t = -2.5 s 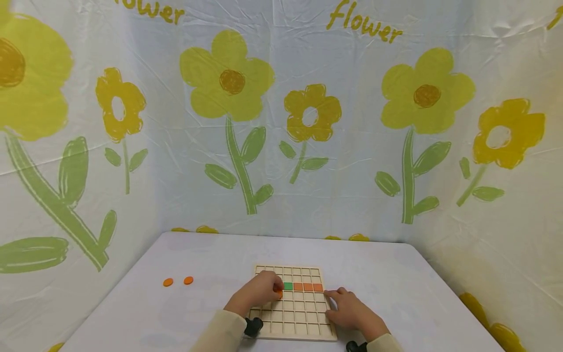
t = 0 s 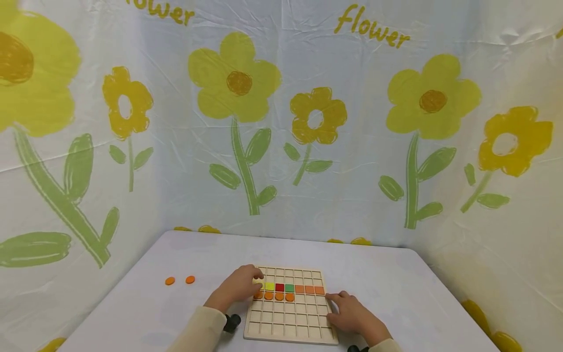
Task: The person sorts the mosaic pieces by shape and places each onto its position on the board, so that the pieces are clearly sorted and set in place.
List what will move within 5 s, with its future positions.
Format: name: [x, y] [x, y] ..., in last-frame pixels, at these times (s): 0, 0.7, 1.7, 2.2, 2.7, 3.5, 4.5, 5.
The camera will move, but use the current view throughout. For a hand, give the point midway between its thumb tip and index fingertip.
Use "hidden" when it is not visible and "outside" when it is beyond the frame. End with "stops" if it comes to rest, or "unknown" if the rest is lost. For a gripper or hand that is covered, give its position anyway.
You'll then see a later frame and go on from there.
orange round mosaic piece: [190, 280] [190, 280] hidden hidden hidden [226, 273] [264, 284] [281, 290]
left hand: [263, 285] [232, 279] [195, 280] [190, 280] [194, 281] [228, 277] [268, 289] [285, 294]

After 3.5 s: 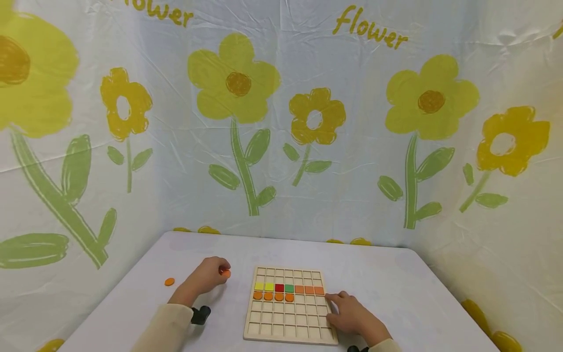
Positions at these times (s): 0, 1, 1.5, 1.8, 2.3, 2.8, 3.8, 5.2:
orange round mosaic piece: [226, 274] [264, 285] [280, 290] [289, 294] [297, 294] [302, 297] stops
left hand: [228, 278] [268, 290] [285, 295] [293, 298] [301, 300] [303, 301] [302, 301] [256, 285]

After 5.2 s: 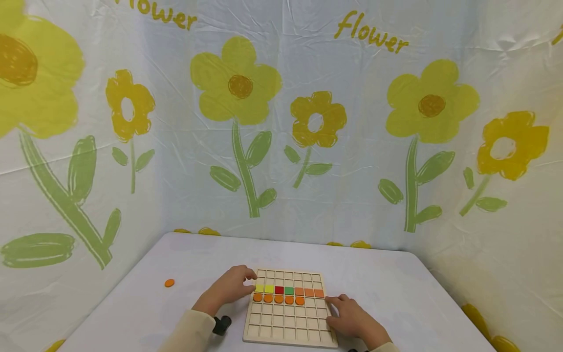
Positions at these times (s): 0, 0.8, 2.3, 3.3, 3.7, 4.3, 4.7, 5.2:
orange round mosaic piece: [170, 283] [170, 283] hidden hidden hidden [199, 280] [218, 282] [241, 285]
left hand: [257, 286] [228, 285] [178, 284] [170, 284] [174, 284] [199, 286] [218, 287] [243, 288]

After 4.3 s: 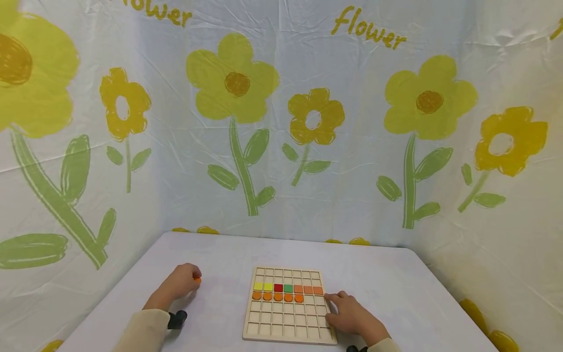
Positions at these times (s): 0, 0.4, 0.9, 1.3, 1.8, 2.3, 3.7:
orange round mosaic piece: [198, 280] [217, 281] [240, 284] [255, 287] [270, 290] [287, 296] [311, 298]
left hand: [198, 285] [217, 286] [242, 287] [258, 289] [273, 294] [288, 301] [311, 303]

